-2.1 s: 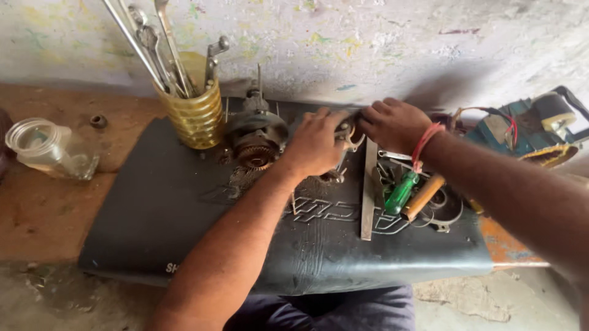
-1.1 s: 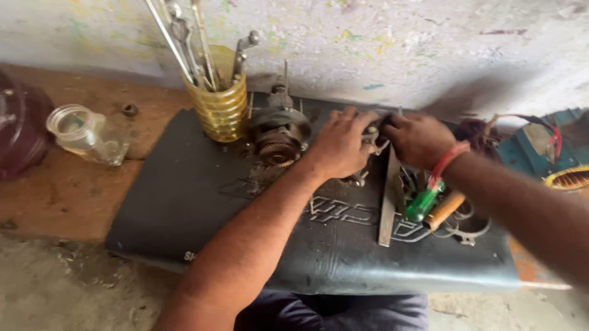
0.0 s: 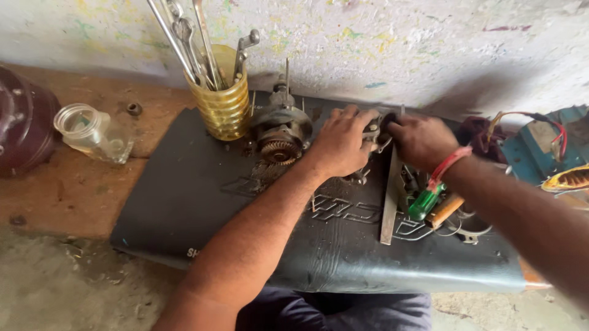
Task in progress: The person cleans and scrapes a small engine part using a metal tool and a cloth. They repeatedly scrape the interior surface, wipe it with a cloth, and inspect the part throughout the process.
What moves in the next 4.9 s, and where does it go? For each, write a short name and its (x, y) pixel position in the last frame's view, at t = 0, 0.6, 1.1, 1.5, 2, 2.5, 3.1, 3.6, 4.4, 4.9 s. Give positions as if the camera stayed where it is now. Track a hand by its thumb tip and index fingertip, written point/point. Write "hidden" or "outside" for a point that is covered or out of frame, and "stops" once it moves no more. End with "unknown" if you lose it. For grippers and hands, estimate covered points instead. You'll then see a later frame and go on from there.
right hand: (391, 138)/(386, 129) (391, 137)/(379, 126) (387, 138)/(385, 131) (380, 140)/(375, 144) (379, 142)/(373, 139) (389, 143)/(384, 138) (378, 143)/(373, 147) (379, 142)/(375, 140) (395, 142)/(388, 133) (382, 143)/(381, 132)

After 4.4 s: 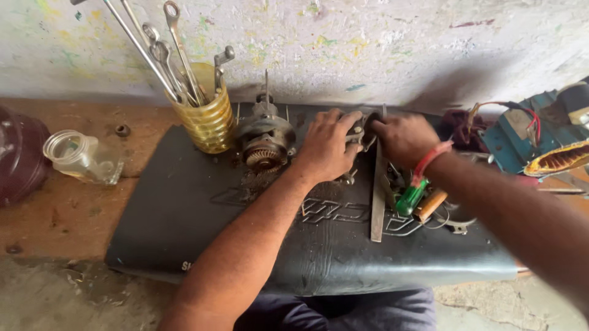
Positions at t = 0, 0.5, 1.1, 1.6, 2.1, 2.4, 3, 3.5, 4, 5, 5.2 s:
grey metal engine housing: (355, 138) (352, 139) (352, 137) (354, 134) (364, 128) (380, 110) (367, 124) (351, 129) (344, 150) (359, 166) (359, 166)
dark piece of emery cloth: (372, 124) (367, 126) (367, 121) (422, 113) (391, 135) (414, 124) (397, 131) (407, 117) (405, 117) (373, 138) (371, 135)
left hand: (353, 148)/(353, 113) (350, 149)/(352, 114) (348, 150)/(348, 112) (367, 152)/(342, 100) (352, 158)/(360, 106) (360, 134)/(389, 122) (351, 143)/(356, 97) (346, 153)/(347, 116) (333, 131)/(323, 132) (363, 138)/(364, 126) (364, 141)/(365, 123)
right hand: (377, 139)/(370, 130) (364, 140)/(363, 130) (373, 141)/(364, 126) (419, 98)/(413, 91) (389, 127)/(386, 113) (399, 119)/(394, 110) (394, 126)/(395, 121) (401, 118)/(403, 107) (415, 103)/(398, 104) (368, 153)/(374, 129) (373, 141)/(369, 131)

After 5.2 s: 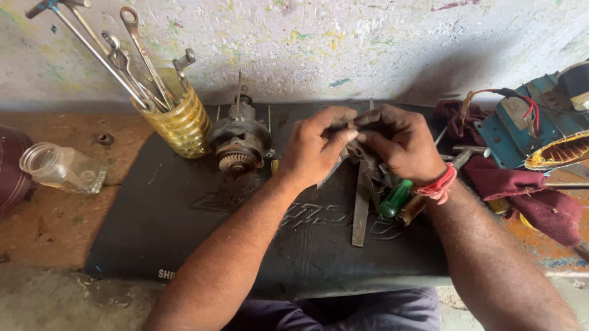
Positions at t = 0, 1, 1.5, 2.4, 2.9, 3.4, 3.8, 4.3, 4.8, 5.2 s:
grey metal engine housing: (339, 160) (343, 140) (339, 136) (339, 138) stops
dark piece of emery cloth: (359, 127) (376, 125) (388, 124) (384, 118) (384, 134) (386, 113) (385, 114) (387, 131) (391, 120) (386, 113)
left hand: (352, 134)/(352, 114) (353, 143)/(350, 115) (345, 136)/(319, 100) (333, 144)/(329, 121) stops
right hand: (360, 134)/(356, 123) (377, 116)/(386, 120) (375, 130)/(386, 129) (375, 125)/(391, 124) (370, 130)/(386, 128) (374, 120)/(392, 118) (375, 119)/(393, 118) (372, 129)/(388, 127) (374, 124)/(390, 125) (373, 123)/(391, 121)

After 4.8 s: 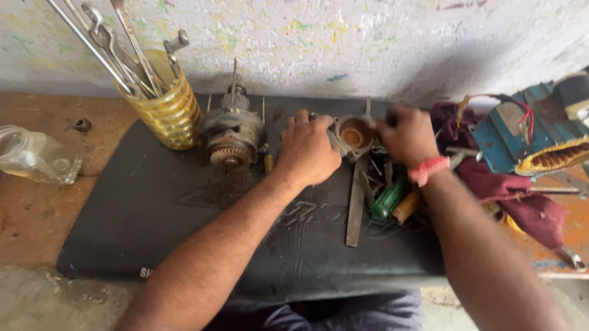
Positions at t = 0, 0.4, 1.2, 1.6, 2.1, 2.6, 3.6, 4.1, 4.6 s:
dark piece of emery cloth: (387, 120) (382, 114) (380, 128) (379, 132) (382, 119) (403, 108) (347, 108) (345, 110) hidden
left hand: (328, 148)/(325, 120) (330, 147)/(327, 121) (330, 145)/(326, 118) (330, 145)/(325, 117) (328, 144)/(323, 119) (336, 144)/(324, 106) (347, 113)/(339, 102) (351, 116)/(339, 104) (344, 118)/(332, 103)
right hand: (370, 124)/(386, 126) (369, 123)/(387, 122) (367, 127)/(383, 125) (367, 130)/(380, 129) (368, 126)/(384, 127) (391, 102)/(403, 106) (348, 161)/(372, 102) stops

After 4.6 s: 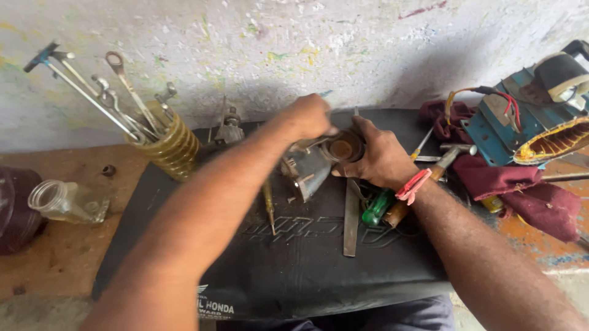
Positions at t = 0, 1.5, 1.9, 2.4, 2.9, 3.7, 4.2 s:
left hand: (334, 133)/(322, 121) (331, 135)/(318, 123) (329, 137)/(315, 131) (338, 130)/(325, 123) (341, 132)/(326, 122) (329, 135)/(316, 127) (335, 131)/(323, 123)

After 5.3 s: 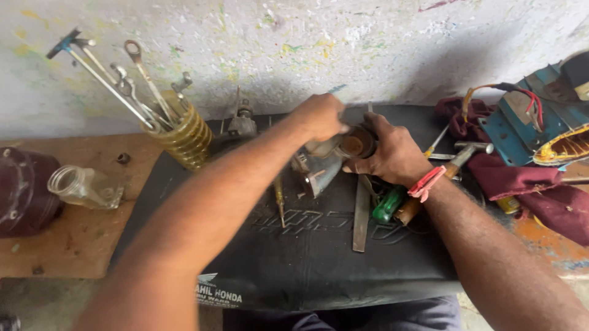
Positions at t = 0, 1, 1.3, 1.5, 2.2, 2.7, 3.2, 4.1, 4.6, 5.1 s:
grey metal engine housing: (335, 154) (330, 154) (333, 155) (330, 154) (322, 185) (338, 157) (336, 160) (344, 164) stops
dark piece of emery cloth: hidden (330, 125) (352, 115) (335, 118) (378, 121) (390, 127) (386, 143) (373, 137) (374, 137) (382, 151)
left hand: (345, 130)/(335, 117) (341, 130)/(330, 122) (353, 127)/(343, 112) (341, 129)/(328, 120) (372, 121)/(373, 118) (353, 175)/(328, 124) (316, 172)/(346, 121) (327, 159)/(335, 127) (326, 157)/(332, 125) (326, 155)/(331, 124)
right hand: (346, 170)/(365, 117) (346, 171)/(365, 115) (347, 170)/(367, 113) (347, 170)/(368, 114) (380, 128)/(381, 120) (379, 132)/(391, 129) (381, 146)/(388, 143) (368, 140)/(376, 134) (375, 141)/(384, 140) (375, 152)/(384, 149)

